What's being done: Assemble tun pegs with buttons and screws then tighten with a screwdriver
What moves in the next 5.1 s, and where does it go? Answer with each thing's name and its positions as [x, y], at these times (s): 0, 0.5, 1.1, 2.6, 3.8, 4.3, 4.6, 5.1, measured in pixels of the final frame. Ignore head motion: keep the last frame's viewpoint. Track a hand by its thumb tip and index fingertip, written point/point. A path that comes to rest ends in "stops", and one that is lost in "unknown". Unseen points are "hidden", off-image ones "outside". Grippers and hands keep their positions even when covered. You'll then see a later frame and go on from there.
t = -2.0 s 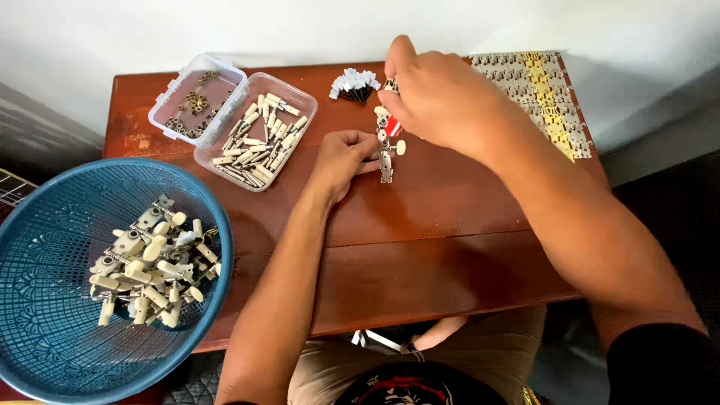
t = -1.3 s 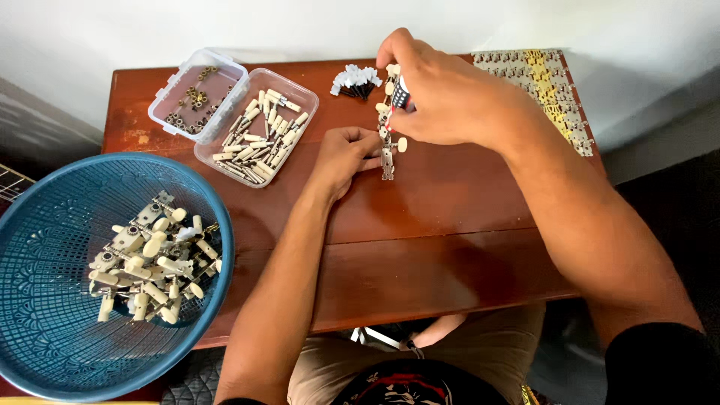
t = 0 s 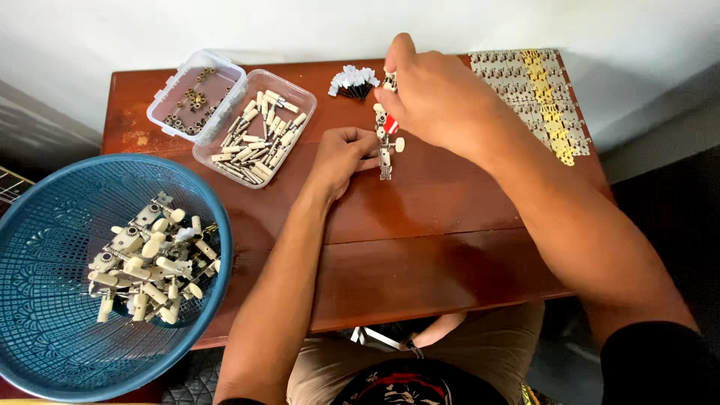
stars-and-stripes screwdriver: [393, 120] [392, 119] [392, 113] [396, 110] [451, 167] [436, 178] [433, 176] [427, 180]
metal tuning peg plate with two cream buttons: [385, 145] [384, 145] [384, 145] [385, 144] [383, 137] [374, 131] [365, 131] [382, 153]
left hand: [375, 143]/[376, 149] [376, 142]/[382, 145] [376, 141]/[377, 147] [379, 140]/[384, 143] [388, 130]/[386, 129] [369, 123]/[374, 119] [361, 127]/[370, 115] [386, 139]/[394, 140]
right hand: [380, 95]/[399, 75] [375, 92]/[397, 73] [385, 116]/[387, 94] [392, 108]/[396, 92] [464, 169]/[452, 155] [437, 191]/[436, 169] [434, 188]/[432, 166] [423, 165]/[426, 149]

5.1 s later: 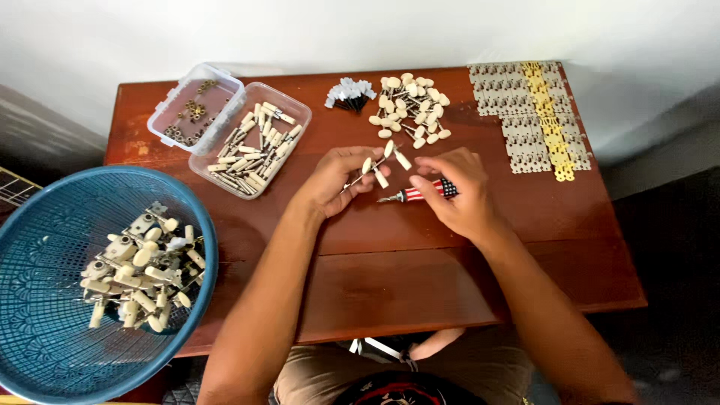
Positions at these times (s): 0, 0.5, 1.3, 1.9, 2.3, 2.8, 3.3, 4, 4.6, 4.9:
metal tuning peg plate with two cream buttons: [374, 168] [393, 150] [389, 146] [392, 153] [395, 149] [394, 146] [394, 146] [393, 149] stops
left hand: [377, 154]/[386, 154] [364, 141]/[389, 131] [393, 153]/[393, 123] [391, 162]/[381, 126] [385, 155]/[378, 128] [379, 143]/[377, 126] [375, 141]/[377, 132] [374, 144]/[376, 137] [371, 147]/[367, 134] [372, 148]/[366, 135]
right hand: [413, 180]/[416, 165] [417, 170]/[420, 165] [421, 164]/[419, 162] [416, 172]/[422, 169] [415, 172]/[422, 173] [417, 171]/[419, 170] [416, 172]/[419, 170] [417, 173]/[419, 173] [421, 174]/[423, 170] [428, 166]/[425, 157]

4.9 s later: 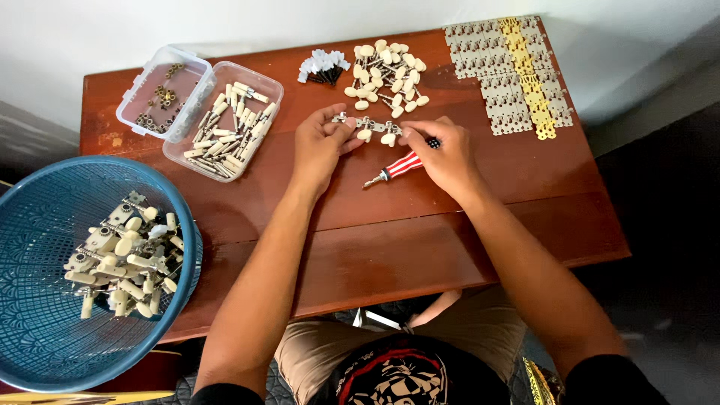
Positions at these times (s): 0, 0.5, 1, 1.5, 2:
metal tuning peg plate with two cream buttons: [368, 125] [367, 129] [373, 132] [377, 144] [367, 129]
left hand: [349, 121]/[342, 108] [350, 120]/[343, 109] [358, 122]/[357, 118] [378, 155]/[379, 132] [370, 138]/[364, 114]
right hand: [405, 133]/[401, 125] [403, 142]/[403, 129] [407, 129]/[406, 116] [413, 123]/[410, 101] [392, 158]/[394, 144]

